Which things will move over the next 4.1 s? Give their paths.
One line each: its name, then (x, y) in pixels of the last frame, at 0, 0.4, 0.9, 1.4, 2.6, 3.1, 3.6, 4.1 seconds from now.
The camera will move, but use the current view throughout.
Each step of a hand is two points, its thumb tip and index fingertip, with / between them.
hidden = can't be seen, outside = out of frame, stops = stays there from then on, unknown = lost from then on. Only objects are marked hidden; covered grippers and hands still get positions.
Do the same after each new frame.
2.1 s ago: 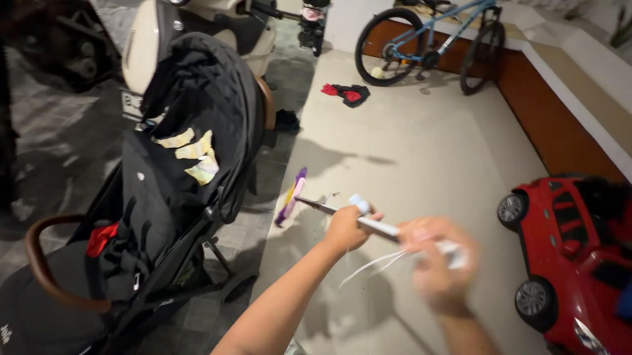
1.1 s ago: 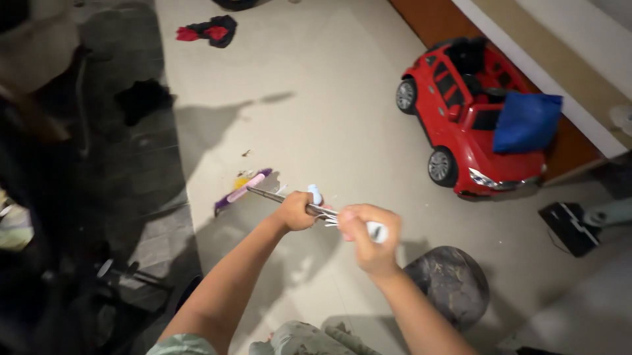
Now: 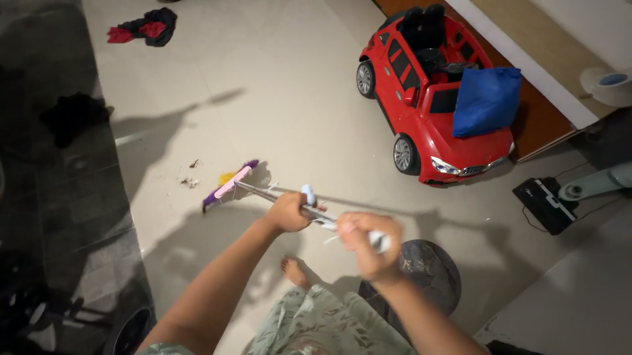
purple broom with metal handle: (272, 196) (399, 146) (348, 96) (483, 55) outside outside outside outside
left hand: (319, 211)/(313, 210) (429, 161)/(419, 169) (357, 122)/(349, 122) (490, 87)/(466, 102) outside outside/(346, 1) outside outside
right hand: (358, 217)/(362, 233) (405, 37)/(425, 62) (384, 40)/(394, 60) outside outside outside outside outside

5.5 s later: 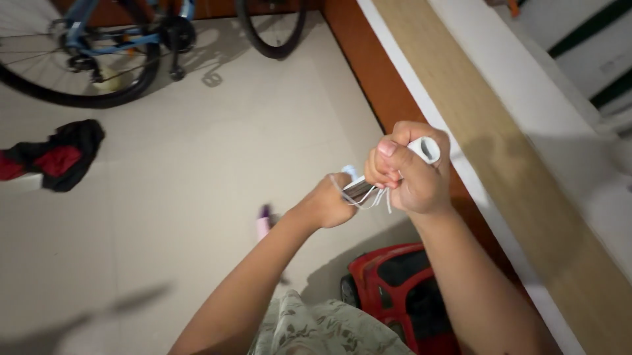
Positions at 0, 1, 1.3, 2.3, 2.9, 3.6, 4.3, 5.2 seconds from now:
purple broom with metal handle: (348, 192) (401, 206) (389, 185) (444, 79) (367, 46) outside outside outside
left hand: (357, 199)/(352, 199) (426, 214)/(426, 208) (399, 199)/(390, 197) (455, 100)/(443, 107) (372, 73)/(365, 78) (409, 10)/(399, 18) (341, 1)/(336, 9) outside
right hand: (386, 147)/(406, 167) (355, 225)/(375, 229) (441, 150)/(455, 169) (475, 20)/(477, 32) outside outside outside outside

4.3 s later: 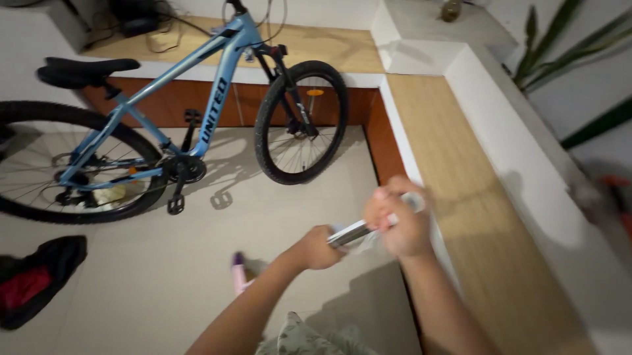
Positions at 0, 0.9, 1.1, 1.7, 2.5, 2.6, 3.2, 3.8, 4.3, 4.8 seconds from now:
purple broom with metal handle: (334, 240) (442, 126) (431, 131) (261, 198) (104, 241) (55, 259) outside outside outside outside
left hand: (343, 248)/(337, 249) (446, 137)/(447, 132) (437, 137)/(439, 128) (284, 188)/(277, 191) (159, 207)/(156, 211) (124, 218)/(121, 226) outside outside outside outside
right hand: (380, 194)/(393, 210) (457, 56)/(469, 73) (441, 72)/(453, 88) (318, 131)/(328, 143) (99, 128)/(120, 142) (64, 151)/(85, 160) outside outside outside outside

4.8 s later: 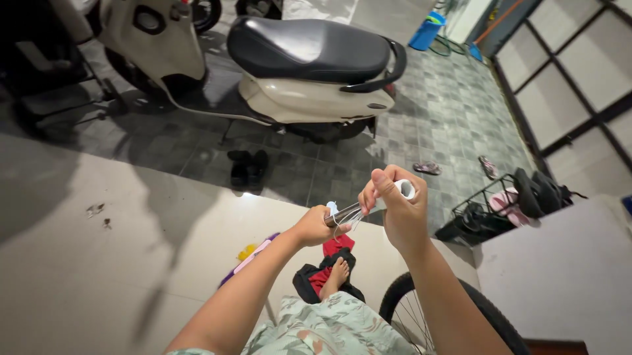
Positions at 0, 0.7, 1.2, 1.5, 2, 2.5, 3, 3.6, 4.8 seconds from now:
purple broom with metal handle: (331, 220) (318, 203) (337, 210) (351, 204) (245, 344) (357, 212) (150, 339) outside outside
left hand: (349, 230)/(336, 233) (336, 214)/(321, 220) (353, 221)/(342, 224) (360, 210)/(348, 214) (271, 305)/(270, 300) (360, 200)/(357, 207) (202, 271)/(199, 268) (29, 303)/(25, 309) (26, 162)/(21, 174)
right hand: (379, 173)/(382, 196) (352, 151)/(361, 173) (386, 164)/(391, 185) (414, 148)/(415, 150) (315, 262)/(323, 267) (378, 178)/(402, 194) (228, 187)/(246, 209) outside outside

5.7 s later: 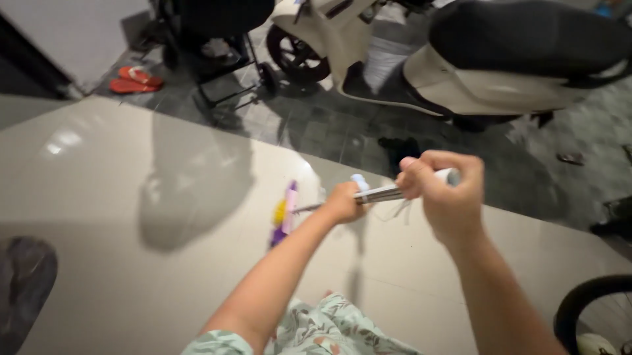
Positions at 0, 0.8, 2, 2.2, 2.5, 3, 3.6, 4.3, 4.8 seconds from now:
purple broom with metal handle: (355, 198) (253, 121) (446, 173) (484, 165) (425, 145) (471, 164) (470, 164) (448, 142) (437, 125)
left hand: (367, 203)/(364, 200) (282, 150)/(282, 150) (457, 212)/(449, 210) (496, 205)/(487, 205) (438, 184)/(431, 184) (470, 209)/(465, 208) (460, 206)/(454, 201) (452, 186)/(448, 186) (438, 171)/(427, 167)
right hand: (407, 166)/(405, 186) (317, 115)/(315, 127) (550, 203)/(544, 211) outside (548, 181)/(546, 192) (564, 215)/(556, 220) (507, 212)/(495, 210) (587, 191)/(567, 199) (485, 163)/(475, 169)

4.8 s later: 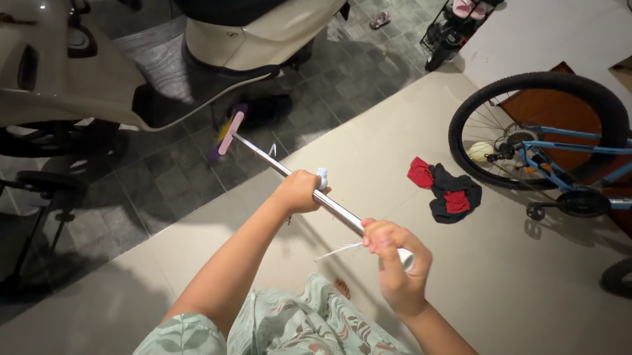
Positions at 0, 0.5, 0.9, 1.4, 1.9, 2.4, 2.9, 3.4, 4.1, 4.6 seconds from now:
purple broom with metal handle: (291, 176) (306, 178) (300, 180) (205, 211) (375, 146) (306, 235) (384, 187) (337, 346) (451, 170) (447, 188)
left hand: (327, 193)/(314, 196) (341, 199)/(335, 198) (340, 196)/(329, 196) (239, 217)/(238, 215) (400, 163)/(392, 163) (331, 227)/(328, 225) (396, 173)/(398, 168) (354, 289)/(344, 280) (441, 163)/(447, 156) (432, 190)/(420, 186)
right hand: (382, 238)/(379, 252) (408, 250)/(405, 266) (451, 234)/(444, 249) (281, 202)/(279, 214) (476, 162)/(471, 180) (408, 201)/(414, 212) (501, 152)/(511, 176) (461, 258)/(465, 277) (584, 137)/(590, 159) (539, 112)/(545, 126)

